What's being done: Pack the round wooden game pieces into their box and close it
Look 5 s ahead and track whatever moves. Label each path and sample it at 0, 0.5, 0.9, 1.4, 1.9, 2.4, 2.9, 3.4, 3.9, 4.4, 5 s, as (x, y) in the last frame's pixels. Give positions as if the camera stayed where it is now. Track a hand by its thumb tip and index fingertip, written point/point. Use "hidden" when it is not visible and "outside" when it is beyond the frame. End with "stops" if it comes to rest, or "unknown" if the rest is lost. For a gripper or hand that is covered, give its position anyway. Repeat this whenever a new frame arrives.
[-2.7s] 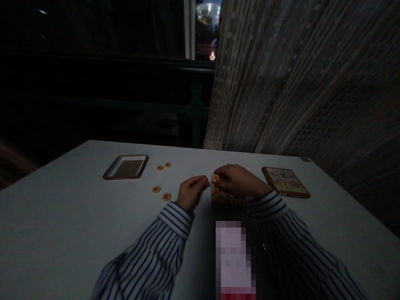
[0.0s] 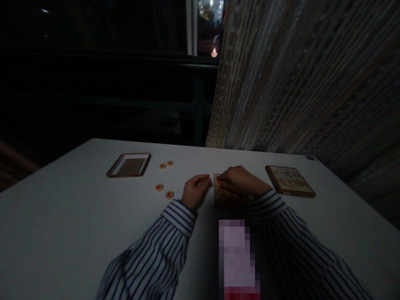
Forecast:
left hand: (212, 180)/(210, 177) (211, 180)/(209, 177) (211, 180)/(210, 177) (211, 180)/(210, 177) (211, 180)/(210, 177) (213, 184)/(212, 180) (212, 203)/(213, 199) (192, 215)/(195, 210) (165, 181)/(168, 179) (160, 187)/(158, 178) (161, 191)/(162, 181)
right hand: (221, 183)/(219, 182) (222, 183)/(221, 185) (223, 184)/(222, 185) (223, 182)/(219, 181) (228, 165)/(226, 165) (235, 188)/(230, 186) (236, 206)/(231, 200) (235, 204)/(230, 197) (216, 189)/(209, 183) (188, 180)/(182, 177) (183, 187)/(179, 186)

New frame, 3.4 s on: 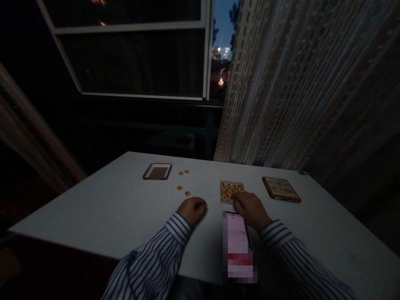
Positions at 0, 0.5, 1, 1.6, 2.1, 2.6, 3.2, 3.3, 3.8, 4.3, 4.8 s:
round wooden game piece: (179, 187) hidden hidden (180, 189) (180, 189) (179, 185) (182, 182) (184, 183) (191, 187) (194, 188) (195, 184)
left hand: (205, 207)/(207, 205) (186, 182)/(187, 182) (180, 188)/(179, 182) (180, 191)/(181, 184) (180, 190)/(181, 184) (181, 185)/(180, 181) (184, 184)/(182, 179) (185, 185)/(184, 180) (192, 189)/(192, 183) (194, 191)/(194, 184) (196, 186)/(194, 184)
right hand: (236, 200)/(232, 197) (223, 187)/(217, 184) (203, 181)/(198, 180) (199, 188)/(194, 187) (199, 189)/(195, 189) (200, 189)/(195, 189) (200, 189)/(195, 189) (199, 189)/(195, 188) (196, 187)/(195, 188) stops

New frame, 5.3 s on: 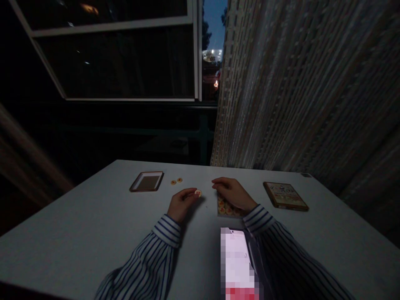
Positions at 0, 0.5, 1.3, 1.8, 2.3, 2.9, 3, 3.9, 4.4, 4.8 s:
round wooden game piece: (198, 193) (209, 187) (215, 195) stops
left hand: (200, 194)/(197, 190) (212, 187)/(209, 184) (214, 193)/(214, 192) stops
right hand: (215, 185)/(211, 182) (221, 187)/(216, 184) (218, 193)/(213, 192) (215, 196)/(211, 193) (215, 196)/(211, 192) (218, 193)/(214, 192) stops

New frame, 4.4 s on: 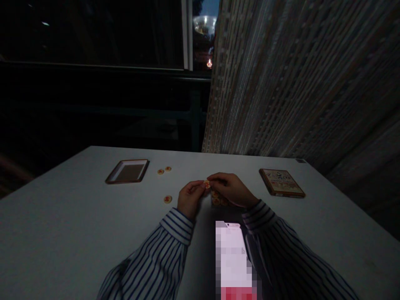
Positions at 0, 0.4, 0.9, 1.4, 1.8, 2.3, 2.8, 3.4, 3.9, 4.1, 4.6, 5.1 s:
round wooden game piece: (207, 184) (206, 183) (207, 184) (206, 185) (206, 184) (208, 185) (219, 176) (217, 179) stops
right hand: (210, 183)/(206, 182) (211, 183)/(207, 180) (211, 182)/(206, 182) (208, 188)/(204, 183) (208, 189)/(204, 182) (210, 189)/(206, 182) (221, 180)/(218, 173) (217, 180)/(216, 179) stops

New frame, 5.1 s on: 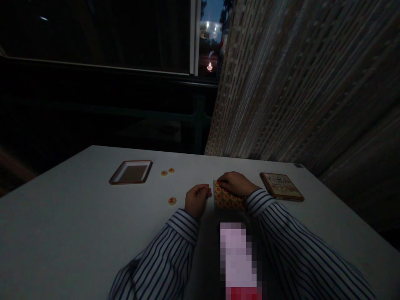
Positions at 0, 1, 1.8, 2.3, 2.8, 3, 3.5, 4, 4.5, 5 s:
left hand: (210, 187)/(209, 186) (210, 187)/(209, 187) (211, 187)/(209, 186) (212, 191)/(212, 187) (216, 196)/(217, 192) (217, 197)/(218, 193) (217, 198)/(218, 192) (218, 198)/(217, 193) (217, 197)/(217, 193) (215, 195)/(216, 191)
right hand: (220, 184)/(218, 183) (219, 183)/(217, 184) (220, 181)/(217, 180) (243, 182)/(239, 178) (245, 194)/(238, 192) (245, 194)/(237, 192) (246, 195)/(237, 191) (246, 195)/(236, 191) (246, 194)/(241, 190) (252, 190)/(248, 186)

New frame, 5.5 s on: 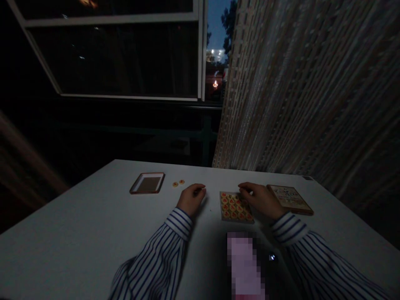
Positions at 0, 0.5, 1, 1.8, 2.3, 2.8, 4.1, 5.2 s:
round wooden game piece: (176, 184) (176, 184) (176, 184) (176, 184) (177, 180) (183, 179) (218, 183) (233, 179)
left hand: (205, 190)/(206, 187) (178, 182)/(176, 178) (177, 187)/(176, 180) (177, 184)/(176, 179) (178, 182)/(174, 175) (183, 182)/(181, 177) (219, 185)/(218, 180) (233, 180)/(233, 176)
right hand: (241, 189)/(237, 186) (210, 182)/(206, 180) (189, 182)/(187, 179) (187, 185)/(183, 180) (189, 183)/(186, 177) (195, 179)/(192, 175) (221, 181)/(218, 180) (236, 183)/(232, 179)

